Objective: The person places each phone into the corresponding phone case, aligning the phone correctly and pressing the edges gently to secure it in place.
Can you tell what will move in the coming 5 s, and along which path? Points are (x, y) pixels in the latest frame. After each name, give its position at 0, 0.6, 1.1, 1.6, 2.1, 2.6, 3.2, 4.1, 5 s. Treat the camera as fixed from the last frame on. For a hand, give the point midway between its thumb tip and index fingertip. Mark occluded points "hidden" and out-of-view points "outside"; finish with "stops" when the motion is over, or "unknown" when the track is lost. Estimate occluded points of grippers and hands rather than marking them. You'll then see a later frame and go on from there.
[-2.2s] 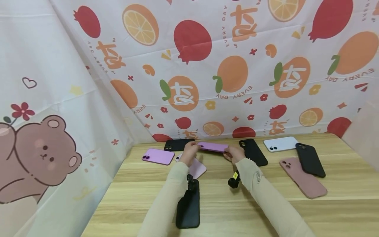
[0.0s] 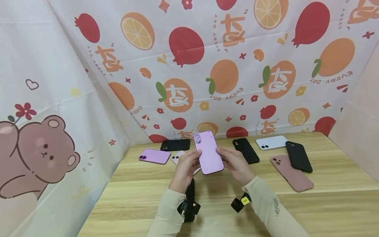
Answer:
purple phone: (208, 152) (212, 153) (213, 155) (220, 163) (216, 165) (215, 165) (216, 165) (216, 164) (219, 163)
dusty pink phone case: (291, 174) (291, 174) (291, 174) (291, 174) (291, 174) (291, 174) (285, 166) (277, 165) (228, 153)
left hand: (192, 152) (199, 155) (199, 157) (204, 162) stops
right hand: (206, 149) (211, 151) (212, 151) (216, 149) (217, 152) (256, 163) (281, 176) (268, 170) (221, 158)

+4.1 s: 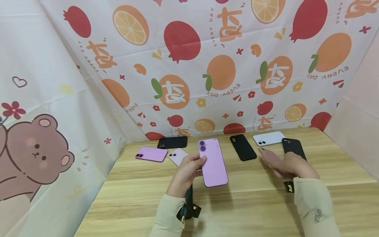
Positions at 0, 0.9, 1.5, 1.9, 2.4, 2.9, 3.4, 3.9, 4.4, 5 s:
purple phone: (213, 162) (216, 161) (216, 159) (215, 160) (213, 160) (211, 169) hidden hidden hidden hidden
dusty pink phone case: (275, 163) (226, 151) (226, 150) (222, 154) (221, 154) (219, 157) (222, 152) (227, 147) (223, 146) (223, 144)
left hand: (198, 159) (200, 159) (199, 157) (199, 157) (200, 154) (199, 152) (200, 151) (210, 166) (208, 163) (207, 162)
right hand: (265, 167) (219, 156) (218, 157) (215, 157) (215, 154) (218, 155) (218, 155) (224, 150) (217, 158) (215, 160)

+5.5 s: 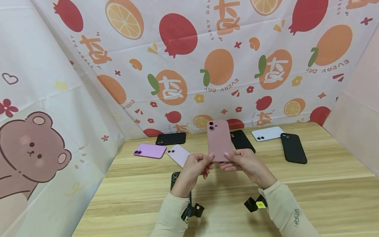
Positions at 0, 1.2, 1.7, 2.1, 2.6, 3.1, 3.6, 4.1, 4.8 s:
dusty pink phone case: (220, 141) (218, 140) (214, 142) (221, 145) (216, 149) (220, 155) (220, 158) (221, 160) (219, 163)
left hand: (203, 160) (201, 150) (196, 149) (202, 151) (196, 147) (201, 151) (199, 149) stops
right hand: (213, 156) (212, 155) (212, 155) (220, 146) (216, 150) (220, 146) (218, 149) (219, 149) (217, 152)

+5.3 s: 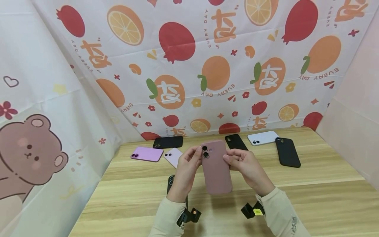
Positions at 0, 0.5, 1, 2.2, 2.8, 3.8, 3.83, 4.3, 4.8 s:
dusty pink phone case: (216, 167) (215, 169) (216, 170) (225, 174) (215, 171) (207, 182) (206, 182) (203, 188) (201, 191)
left hand: (193, 149) (192, 150) (192, 150) (206, 166) (195, 167) (187, 181) (187, 181) (182, 186) (180, 187)
right hand: (213, 156) (212, 157) (212, 159) (224, 149) (214, 162) (205, 175) (205, 175) (201, 183) (199, 186)

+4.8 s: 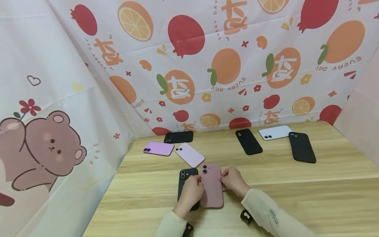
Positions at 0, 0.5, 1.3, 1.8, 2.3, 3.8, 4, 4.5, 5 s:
left hand: (191, 181) (191, 183) (192, 185) (192, 185) (193, 186) (175, 157) (175, 156) (178, 155) (175, 154)
right hand: (210, 180) (209, 181) (210, 182) (210, 183) (212, 184) (190, 154) (191, 154) (192, 153) (193, 152)

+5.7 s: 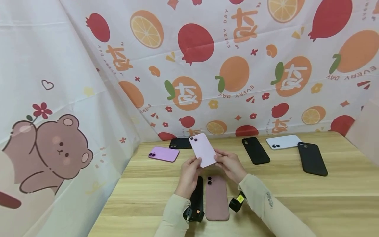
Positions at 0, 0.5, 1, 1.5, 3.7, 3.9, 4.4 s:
pale pink phone: (203, 150) (205, 152) (214, 154) (221, 158) (226, 162) stops
left hand: (191, 157) (195, 160) (203, 164) (208, 167) (210, 161) stops
right hand: (204, 153) (206, 155) (213, 154) (220, 159) (300, 166) (302, 167) (308, 161)

